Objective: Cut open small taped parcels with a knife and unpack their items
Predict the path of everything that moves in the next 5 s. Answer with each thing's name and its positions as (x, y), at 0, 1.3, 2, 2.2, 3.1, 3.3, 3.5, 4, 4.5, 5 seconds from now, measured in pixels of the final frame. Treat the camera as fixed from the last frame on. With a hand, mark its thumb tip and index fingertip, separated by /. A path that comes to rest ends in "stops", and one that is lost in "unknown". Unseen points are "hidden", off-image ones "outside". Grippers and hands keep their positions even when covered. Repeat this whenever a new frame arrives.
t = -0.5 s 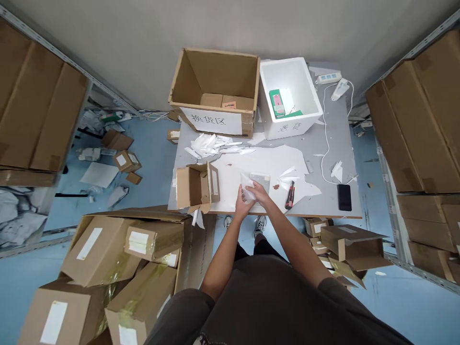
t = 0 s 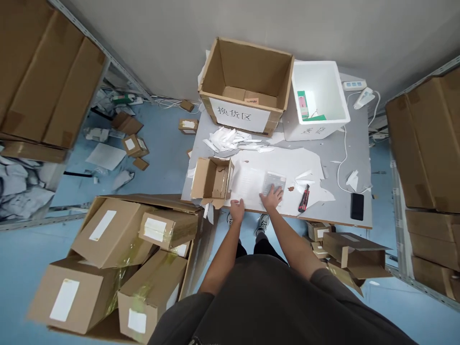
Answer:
black book with colorful 365 cover: (274, 186) (288, 191) (269, 188) (269, 188) (273, 187) (273, 177) (273, 165) (273, 173) (272, 160) (282, 178)
translucent bubble wrap sheet: (257, 186) (263, 189) (257, 184) (261, 184) (277, 190) (274, 190) (278, 183) (273, 211) stops
left hand: (242, 199)/(241, 201) (263, 205)/(265, 197) (257, 199)/(259, 197) (261, 195)/(260, 194) (273, 183)/(267, 183) (272, 172)/(267, 173) (270, 161)/(265, 159) (272, 162)/(266, 156) unknown
right hand: (262, 193)/(273, 185) (288, 190)/(290, 189) (276, 188)/(276, 188) (282, 195)/(285, 190) (285, 191)/(281, 190) (286, 194)/(282, 193) (285, 192)/(288, 186) (283, 188)/(280, 178) (272, 197)/(276, 179) (290, 192)/(292, 178)

